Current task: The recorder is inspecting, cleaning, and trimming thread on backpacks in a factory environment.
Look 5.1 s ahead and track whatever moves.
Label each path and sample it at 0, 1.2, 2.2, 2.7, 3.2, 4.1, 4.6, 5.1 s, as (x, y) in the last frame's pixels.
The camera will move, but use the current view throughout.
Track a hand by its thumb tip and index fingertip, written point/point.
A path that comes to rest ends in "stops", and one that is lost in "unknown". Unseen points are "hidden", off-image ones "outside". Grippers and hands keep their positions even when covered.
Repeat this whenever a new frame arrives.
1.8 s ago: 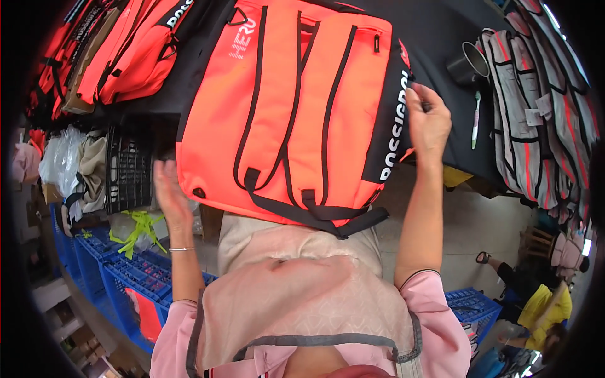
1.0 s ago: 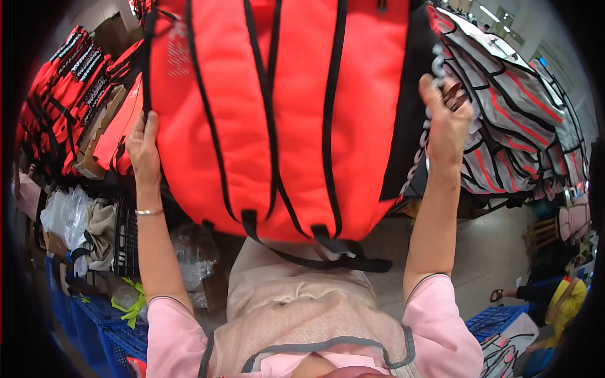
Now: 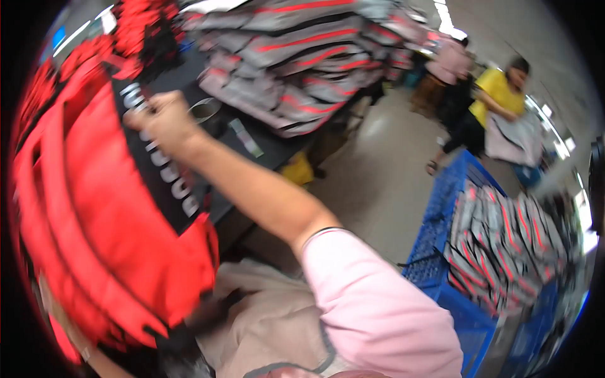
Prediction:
neon red Rossignol backpack: (104, 203) (159, 238) (52, 194) (62, 271) (64, 266) (59, 266) stops
inside-out backpack with pink lining: (274, 11) (274, 11) (274, 11) (274, 11) (274, 11) (274, 11) outside outside
black thread snips with orange cord: hidden hidden hidden (71, 207) (76, 211) (256, 68) outside outside
left hand: (90, 234)/(86, 222) (148, 294)/(148, 289) unknown
right hand: (138, 117)/(151, 126) (208, 194)/(199, 189) (82, 99)/(83, 109) (68, 223)/(71, 220) (75, 227)/(77, 221) (245, 62)/(249, 60) (302, 1)/outside outside

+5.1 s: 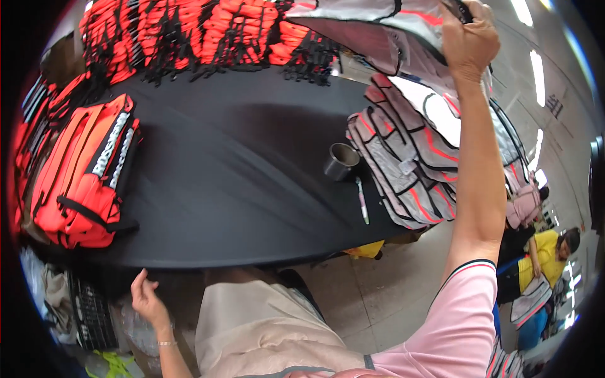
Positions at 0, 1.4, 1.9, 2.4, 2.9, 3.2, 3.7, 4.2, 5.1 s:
inside-out backpack with pink lining: (388, 33) (218, 181) (271, 140) (217, 152) (201, 182) (204, 174) (194, 167) (196, 168) (219, 197)
black thread snips with orange cord: (458, 9) (277, 247) (429, 132) (318, 184) (251, 231) (233, 196) (224, 140) (257, 154) (315, 179)
left hand: (144, 281)/(143, 271) (207, 277)/(206, 266) (258, 173)/(215, 136) (197, 180)/(196, 169) (175, 262)/(172, 253) (199, 254)/(197, 247) (244, 203)/(239, 198) (212, 209)/(209, 210) (144, 244)/(123, 237)
right hand: (448, 7)/(460, 10) (281, 234)/(275, 231) (379, 119)/(391, 99) (300, 175)/(299, 183) (248, 226)/(242, 215) (231, 197)/(226, 195) (213, 167)/(222, 167) (232, 160)/(213, 147) (309, 209)/(290, 201)

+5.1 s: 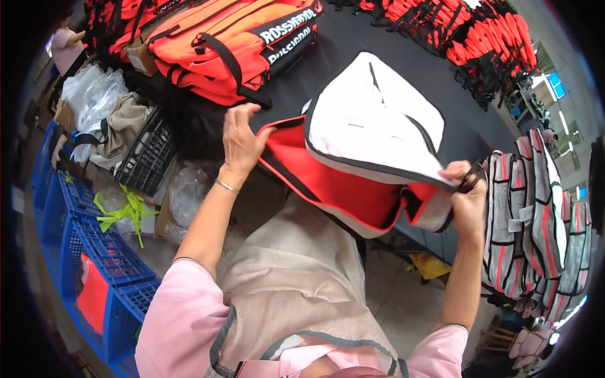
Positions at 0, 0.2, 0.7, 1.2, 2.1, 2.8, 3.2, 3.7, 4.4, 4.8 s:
inside-out backpack with pink lining: (369, 132) (364, 143) (370, 153) (369, 156) (361, 159) (372, 167) stops
black thread snips with orange cord: (471, 176) (417, 214) (362, 181) (349, 180) (366, 169) (376, 211) (375, 206) (383, 206) (375, 205) (385, 180)
left hand: (270, 125)/(256, 105) (277, 140)/(297, 155) (321, 171)/(322, 159) (328, 185)/(329, 169) (296, 202)/(319, 189) (344, 206)/(346, 194) (343, 208)/(348, 197) (341, 206)/(347, 196) (339, 206)/(344, 196) (335, 202)/(339, 193)
right hand: (447, 195)/(443, 178) (400, 225)/(394, 207) (359, 195)/(363, 175) (351, 187)/(359, 181) (370, 174)/(366, 176) (373, 217)/(383, 211) (373, 213)/(384, 207) (378, 213)/(386, 210) (377, 210)/(385, 208) (378, 182)/(395, 175)

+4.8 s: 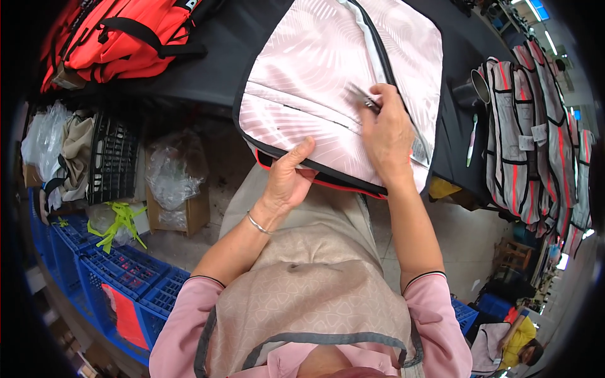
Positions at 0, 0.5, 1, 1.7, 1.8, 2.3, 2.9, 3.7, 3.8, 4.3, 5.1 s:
inside-out backpack with pink lining: (342, 85) (345, 79) (338, 79) (330, 82) stops
black thread snips with orange cord: (366, 99) (348, 116) (377, 111) (361, 134) (360, 135) (367, 132) (358, 135) (358, 136) (357, 134) (353, 133) (415, 156)
left hand: (309, 140)/(313, 127) (267, 122)/(279, 114) (335, 136)/(338, 136) (334, 140)/(339, 136) (333, 141)/(338, 138) (333, 140)/(339, 140) (334, 141)/(339, 141) (333, 140)/(338, 139) (333, 140)/(339, 140) (330, 141)/(335, 141) (355, 159)/(358, 154)
right hand: (358, 103)/(378, 91) (345, 118)/(360, 118) (376, 111)/(373, 114) (358, 141)/(373, 139) (358, 141)/(373, 140) (366, 138)/(378, 135) (359, 140)/(370, 137) (358, 141)/(370, 139) (357, 141)/(369, 137) (356, 137)/(368, 135) (401, 156)/(413, 146)

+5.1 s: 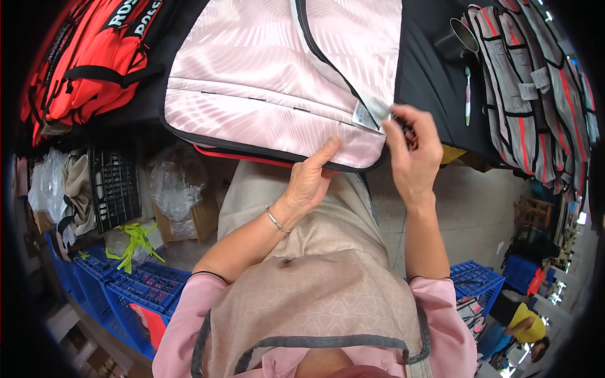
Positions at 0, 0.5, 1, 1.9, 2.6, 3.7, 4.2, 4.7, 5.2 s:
inside-out backpack with pink lining: (288, 66) (290, 69) (285, 71) (285, 66) (284, 67) (285, 54) (279, 51) (288, 52) (287, 63)
black thread snips with orange cord: (399, 123) (360, 128) (354, 127) (326, 112) (326, 111) (288, 111) (431, 76) (426, 70) (431, 75)
left hand: (334, 138)/(339, 132) (330, 142)/(340, 134) (326, 142)/(336, 133) (286, 120)/(298, 109) (285, 120)/(299, 110) (276, 124)/(286, 119) (249, 122)/(252, 115) (272, 125)/(270, 117) (241, 165)/(244, 173)
right hand: (381, 125)/(395, 112) (358, 136)/(371, 127) (355, 134)/(368, 126) (329, 122)/(338, 109) (329, 118)/(339, 110) (293, 112)/(299, 105) (434, 77)/(435, 76) (429, 74)/(433, 67) (370, 70)/(367, 50)

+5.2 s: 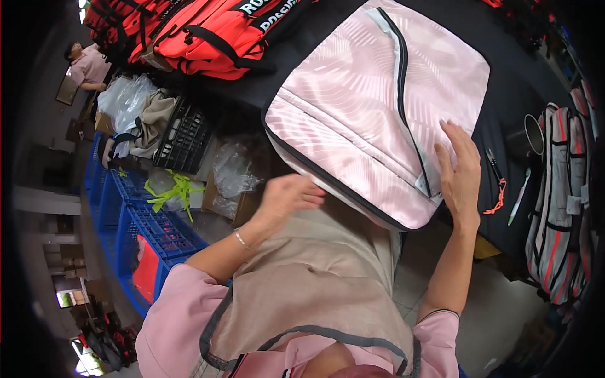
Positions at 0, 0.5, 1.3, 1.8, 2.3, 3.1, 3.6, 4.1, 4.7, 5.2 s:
green and white toothbrush: (519, 197) (519, 197) (527, 193) (547, 186) (535, 150) (536, 147) (548, 143) (460, 59) (375, 53) (372, 53)
left hand: (309, 178)/(308, 185) (409, 269)/(433, 238) (397, 97)/(409, 90) (364, 55)/(375, 35) (370, 70)/(367, 48) (354, 31)/(355, 23) (361, 20)/(345, 25) (358, 31)/(343, 40) (342, 59)/(335, 44) (344, 62)/(338, 48)
right hand: (441, 145)/(445, 126) (417, 136)/(422, 113) (517, 200)/(522, 201) (538, 208)/(545, 205) (546, 147)/(545, 149) (540, 152)/(541, 151) (559, 160)/(561, 155) (483, 85)/(480, 77) (397, 69)/(397, 66) (393, 68)/(395, 67)

